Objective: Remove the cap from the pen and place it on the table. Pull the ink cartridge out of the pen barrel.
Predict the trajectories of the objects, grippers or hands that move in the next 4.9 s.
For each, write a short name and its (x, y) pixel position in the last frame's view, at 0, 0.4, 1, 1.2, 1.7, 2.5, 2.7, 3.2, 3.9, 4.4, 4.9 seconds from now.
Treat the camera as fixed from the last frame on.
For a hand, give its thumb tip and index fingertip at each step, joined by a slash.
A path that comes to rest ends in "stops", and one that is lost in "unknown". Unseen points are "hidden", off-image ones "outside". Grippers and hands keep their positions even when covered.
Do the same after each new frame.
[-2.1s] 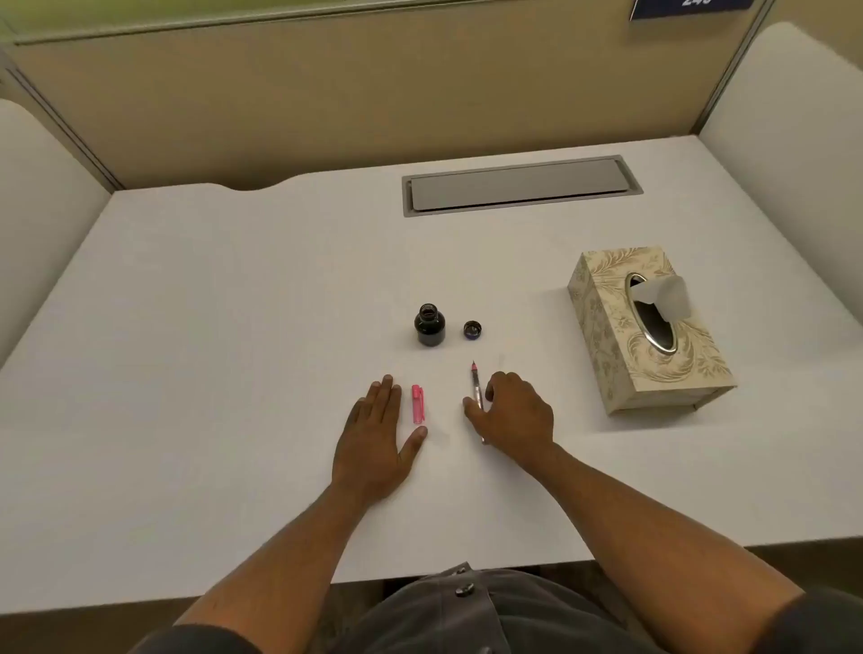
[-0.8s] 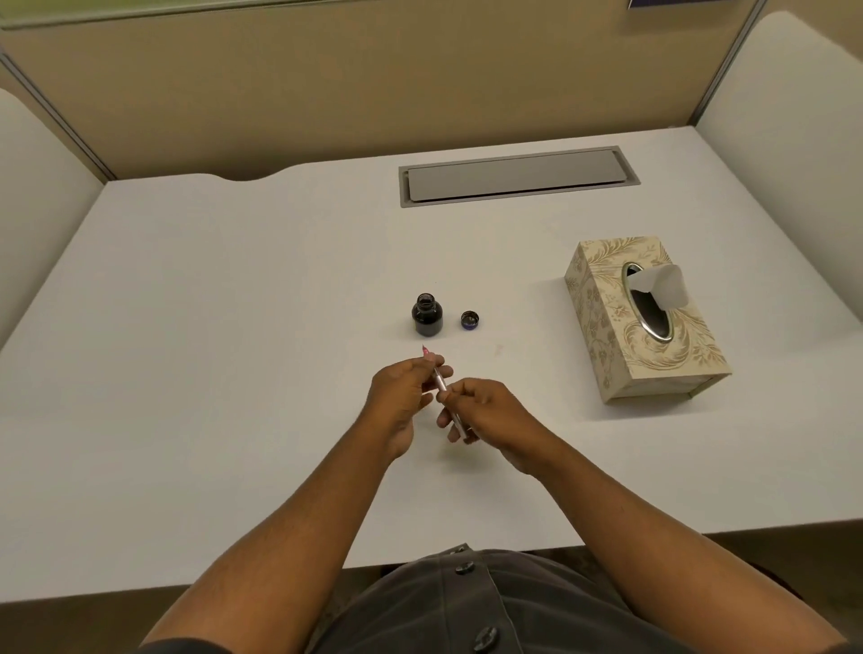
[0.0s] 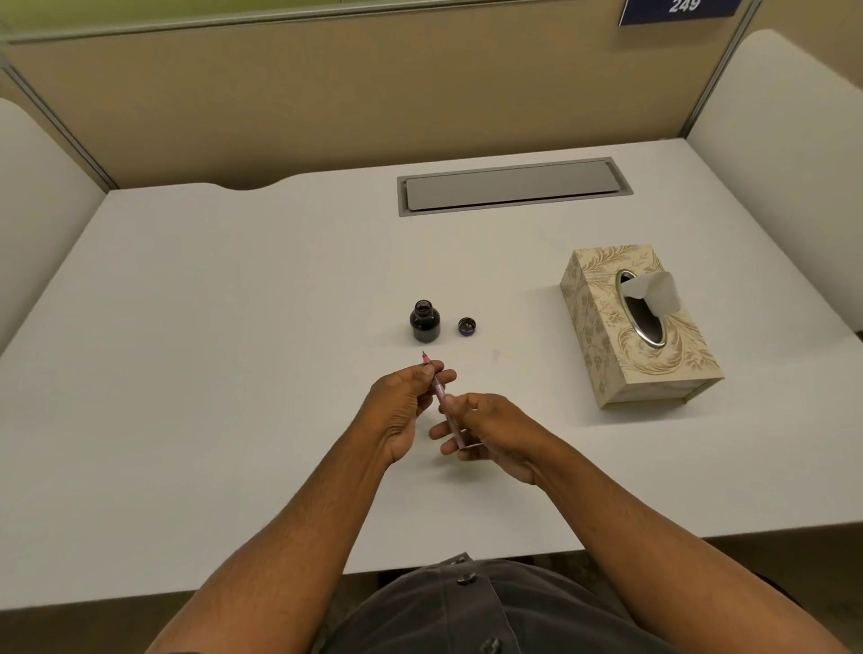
silver-pink pen barrel: (452, 422) (455, 425) (454, 426) (456, 425) (454, 426) (456, 427) (456, 431) (457, 456) (497, 398) stops
left hand: (429, 371)/(445, 367) (433, 373)/(448, 369) (429, 372)/(444, 368) (428, 373)/(446, 369) (430, 371)/(446, 368) (428, 369)/(444, 364) (427, 370)/(442, 366) (408, 357)/(421, 355) (420, 371)/(431, 368) stops
right hand: (441, 398)/(436, 418) (438, 408)/(441, 418) (454, 406)/(434, 423) (445, 413)/(442, 421) (444, 410)/(438, 415) (436, 407)/(439, 413) (449, 404)/(428, 418) (443, 442)/(444, 448) (488, 388)/(501, 390) (491, 387)/(505, 387) (486, 389)/(509, 380)

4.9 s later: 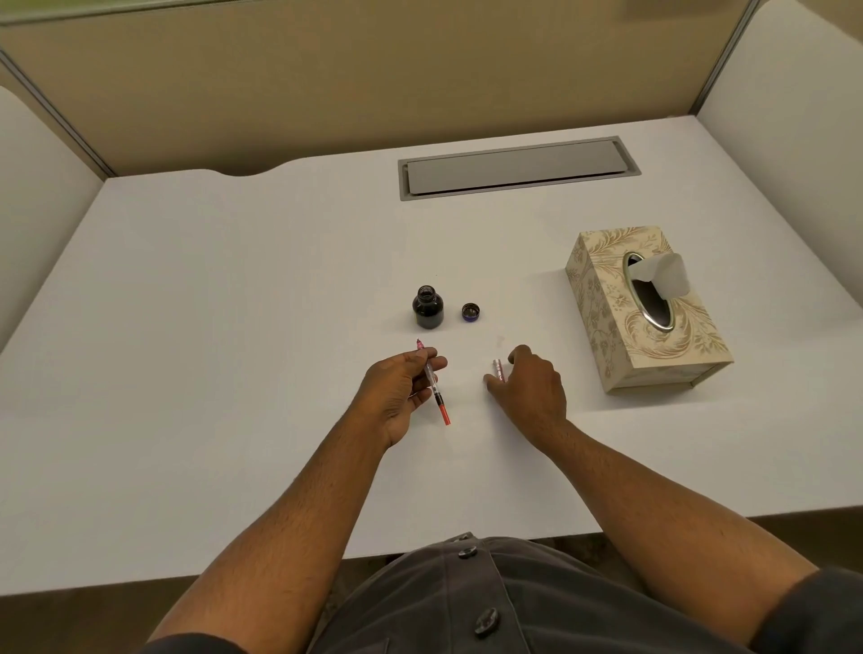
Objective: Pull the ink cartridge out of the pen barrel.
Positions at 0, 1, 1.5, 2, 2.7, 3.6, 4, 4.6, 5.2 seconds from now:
right hand: (491, 375)/(514, 365) (446, 417)/(435, 430) (439, 425)/(447, 433) (448, 418)/(436, 428) (442, 423)/(446, 431) (437, 420)/(447, 428) (444, 413)/(440, 428) stops

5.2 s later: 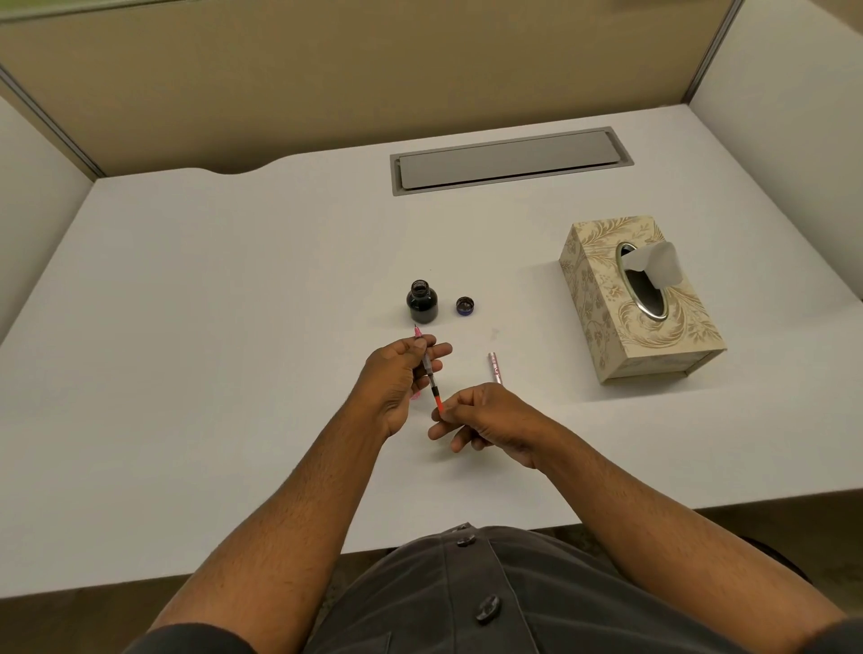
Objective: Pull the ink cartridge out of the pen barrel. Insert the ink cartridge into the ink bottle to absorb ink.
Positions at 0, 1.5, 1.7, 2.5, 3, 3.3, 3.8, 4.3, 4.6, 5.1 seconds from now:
pink pen nib section with red-ended ink cartridge: (430, 371) (430, 370) (430, 369) (430, 369) (433, 370) (432, 370) (439, 364) (452, 287) (440, 254) (425, 257)
left hand: (421, 341)/(437, 340) (420, 340)/(437, 338) (419, 342)/(436, 340) (421, 338)/(437, 337) (423, 337)/(439, 337) (423, 339)/(438, 337) (425, 328)/(440, 344) (438, 288)/(449, 268) (436, 263)/(439, 254) (425, 267)/(427, 262)
right hand: (443, 412)/(434, 421) (432, 413)/(441, 419) (441, 408)/(430, 418) (442, 411)/(430, 419) (431, 417)/(443, 421) (432, 403)/(438, 407) (444, 382)/(449, 385) (464, 292)/(469, 296) (446, 244)/(452, 245) (423, 240)/(431, 242)

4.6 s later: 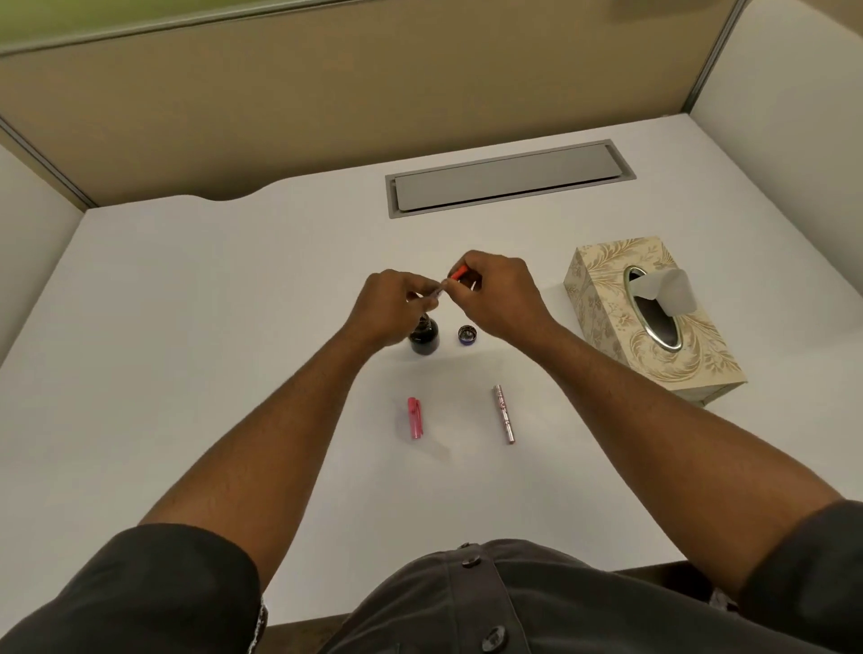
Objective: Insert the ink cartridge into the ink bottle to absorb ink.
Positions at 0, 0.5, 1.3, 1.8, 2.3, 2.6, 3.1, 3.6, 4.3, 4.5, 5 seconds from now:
pink pen nib section with red-ended ink cartridge: (440, 289) (424, 290) (421, 307) stops
left hand: (435, 297)/(439, 286) (424, 300)/(426, 293) (424, 313)/(425, 301) (424, 311)/(422, 306) (423, 316)/(430, 309) stops
right hand: (445, 279)/(452, 279) (421, 272)/(429, 273) (411, 295)/(422, 292) (402, 279)/(420, 287) (407, 270)/(433, 274) (400, 271)/(428, 276) (406, 283)/(429, 274) (428, 279)/(421, 273) (408, 272)/(430, 273) stops

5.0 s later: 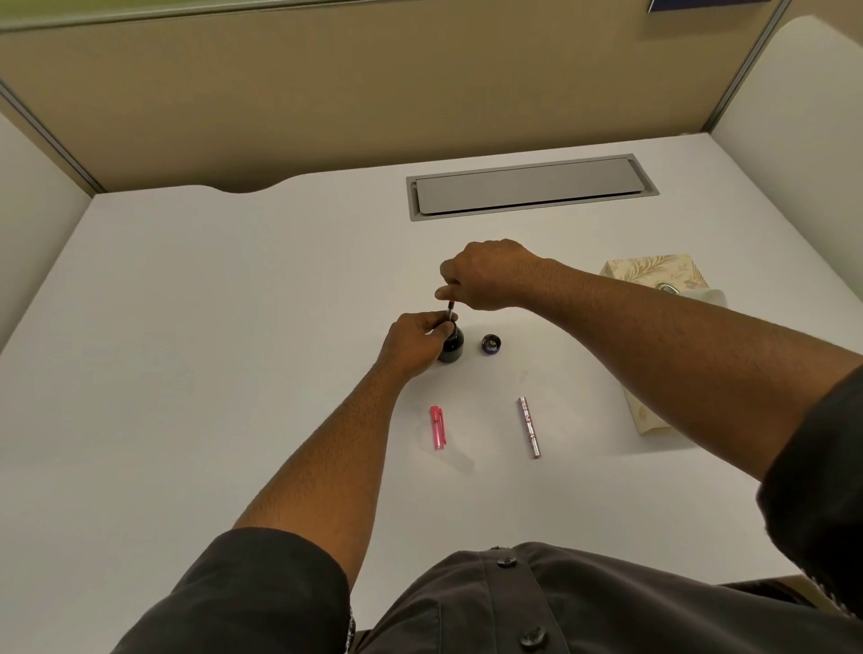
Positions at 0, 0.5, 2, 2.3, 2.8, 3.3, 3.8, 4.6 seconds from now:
pink pen nib section with red-ended ink cartridge: (450, 313) (450, 312) (451, 313) (449, 313) (451, 313) (450, 313) (453, 302) (466, 304)
right hand: (439, 285)/(460, 282) (439, 285)/(465, 289) (449, 289)/(459, 285) (434, 289)/(462, 288) (436, 287)/(466, 289) (449, 297)/(452, 289) (445, 283)/(451, 275) (468, 296)/(479, 290)

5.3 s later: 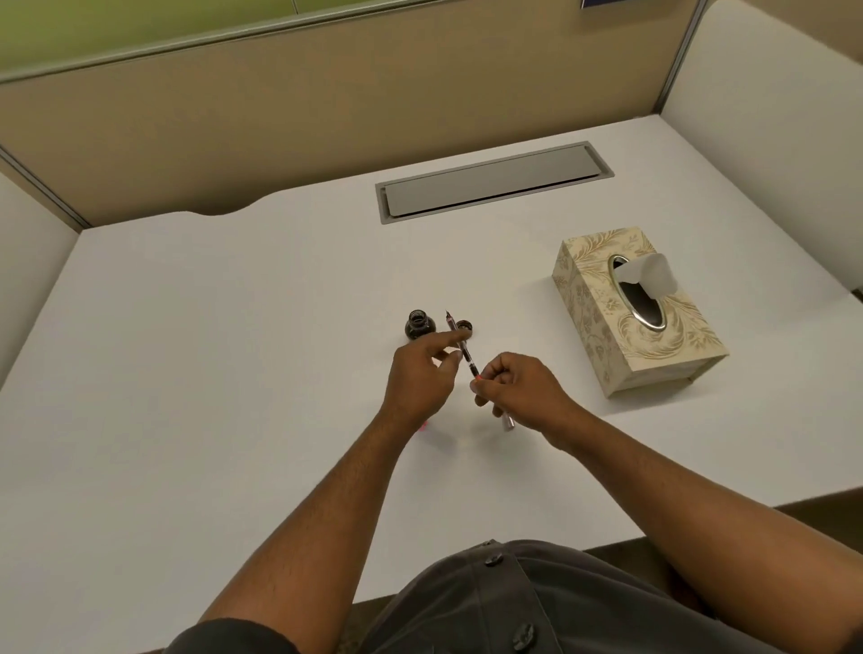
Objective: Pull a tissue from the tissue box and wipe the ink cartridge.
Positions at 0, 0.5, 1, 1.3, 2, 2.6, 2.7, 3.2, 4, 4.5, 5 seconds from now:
pink pen nib section with red-ended ink cartridge: (467, 355) (456, 371) (459, 368) (460, 368) (464, 361) (465, 367) stops
white tissue: (647, 274) (647, 274) (647, 274) (647, 274) (647, 274) (631, 272) (633, 272) (633, 274) (642, 276) (636, 269) (628, 249)
left hand: (456, 352)/(469, 332) (453, 351)/(452, 354) (452, 352)/(459, 350) (456, 352)/(459, 347) (463, 347)/(463, 339) (463, 353)/(462, 344) (461, 354)/(461, 345) (456, 355)/(456, 350) (455, 356)/(456, 352) stops
right hand: (471, 383)/(481, 386) (461, 401)/(467, 406) (466, 397)/(468, 405) (514, 358)/(517, 374) (689, 284)/(697, 268) (659, 260)/(646, 253) (660, 253)/(645, 250) (651, 247)/(651, 258) (663, 266)/(655, 258) (649, 259)/(646, 259) (662, 216)/(660, 211)

